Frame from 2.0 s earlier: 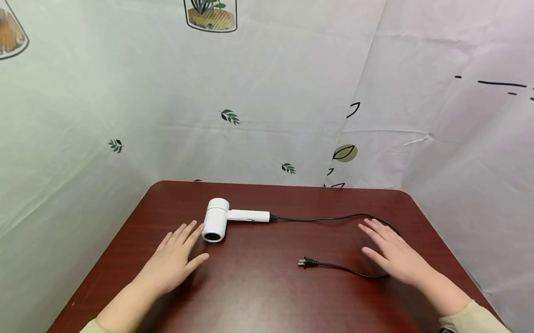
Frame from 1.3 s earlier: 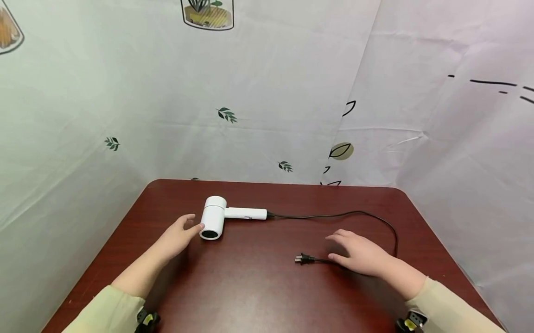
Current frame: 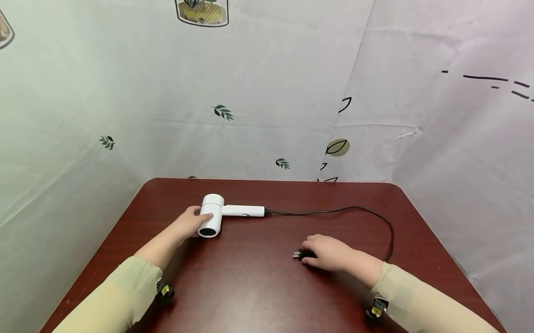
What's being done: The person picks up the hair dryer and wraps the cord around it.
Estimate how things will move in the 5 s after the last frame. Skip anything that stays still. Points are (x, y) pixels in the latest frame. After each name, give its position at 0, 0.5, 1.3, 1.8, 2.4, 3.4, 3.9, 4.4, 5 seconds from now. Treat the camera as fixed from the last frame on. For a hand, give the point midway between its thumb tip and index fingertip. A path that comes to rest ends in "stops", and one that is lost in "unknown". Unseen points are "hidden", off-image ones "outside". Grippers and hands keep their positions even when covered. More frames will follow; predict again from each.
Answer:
white hair dryer with black cord: (222, 211) (222, 211) (222, 211) (222, 210) (222, 210) (222, 207) (225, 206) (230, 208) (237, 211)
left hand: (199, 214) (200, 213) (203, 208) (203, 208) (206, 213) (205, 210) (208, 210) (214, 212) (221, 215)
right hand: (302, 261) (300, 262) (298, 262) (297, 253) (297, 245) (288, 236) (281, 230) (273, 227) (262, 219)

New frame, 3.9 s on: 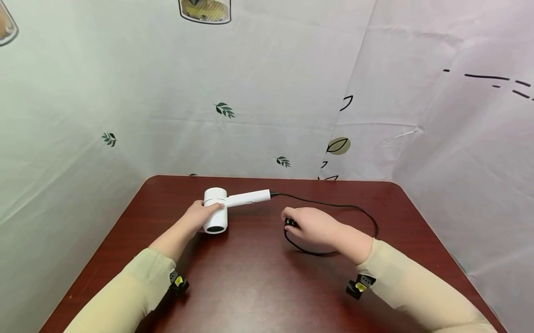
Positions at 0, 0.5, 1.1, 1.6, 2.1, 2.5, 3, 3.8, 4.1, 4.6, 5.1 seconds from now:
white hair dryer with black cord: (226, 203) (231, 205) (238, 209) (242, 211) (245, 213) (244, 215) (246, 218) stops
left hand: (210, 207) (215, 209) (222, 213) (227, 214) (230, 217) stops
right hand: (282, 227) (274, 224) (263, 217) (259, 209) (253, 203) (255, 198) (263, 190) (275, 191) (277, 193) (288, 196) (299, 199)

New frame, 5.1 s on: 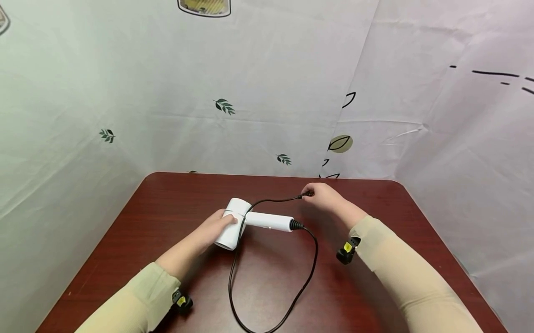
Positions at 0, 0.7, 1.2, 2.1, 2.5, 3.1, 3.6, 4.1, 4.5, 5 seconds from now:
white hair dryer with black cord: (245, 219) (244, 219) (243, 219) (241, 219) (240, 219) (237, 218) (234, 216) (230, 213) (226, 210) (222, 209)
left hand: (229, 219) (228, 220) (227, 220) (225, 221) (224, 221) (221, 220) (219, 220) (214, 218) (211, 216) (207, 216)
right hand: (299, 198) (308, 200) (314, 200) (328, 202) (334, 201) (341, 202) (345, 205) (349, 209) (354, 212) (362, 216)

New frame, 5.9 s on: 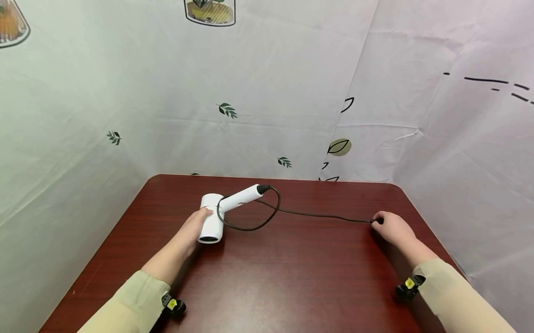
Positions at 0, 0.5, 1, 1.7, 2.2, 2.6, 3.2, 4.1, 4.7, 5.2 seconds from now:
white hair dryer with black cord: (220, 207) (218, 205) (215, 203) (209, 201) (205, 199) (204, 198) (201, 197) (204, 197) (210, 199) (217, 201)
left hand: (207, 216) (205, 214) (202, 212) (197, 209) (191, 208) (190, 208) (187, 205) (186, 203) (192, 204) (199, 205)
right hand: (374, 225) (381, 229) (386, 231) (391, 234) (391, 235) (391, 237) (387, 231) (359, 220) (335, 219) (316, 217)

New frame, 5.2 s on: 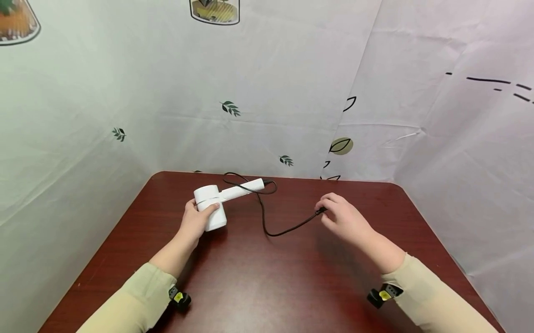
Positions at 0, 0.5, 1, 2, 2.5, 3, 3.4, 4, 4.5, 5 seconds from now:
white hair dryer with black cord: (219, 198) (226, 201) (233, 205) (244, 218) (247, 224) (247, 227) (247, 228) (248, 232) (247, 234) (246, 236)
left hand: (201, 202) (207, 205) (215, 206) (227, 214) (230, 217) (230, 220) (231, 220) (232, 223) stops
right hand: (318, 215) (299, 211) (289, 207) (279, 199) (279, 194) (284, 187) (288, 185) (301, 183) (309, 184) (318, 183)

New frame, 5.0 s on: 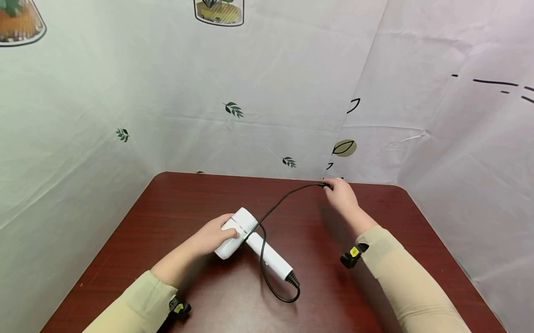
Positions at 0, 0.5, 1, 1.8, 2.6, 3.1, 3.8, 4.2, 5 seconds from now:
white hair dryer with black cord: (249, 238) (248, 239) (248, 238) (246, 239) (243, 236) (244, 239) (243, 242) (242, 238) (240, 229)
right hand: (321, 185) (330, 185) (340, 186) (352, 189) (360, 195) (364, 198) (371, 201) (377, 205) (380, 210)

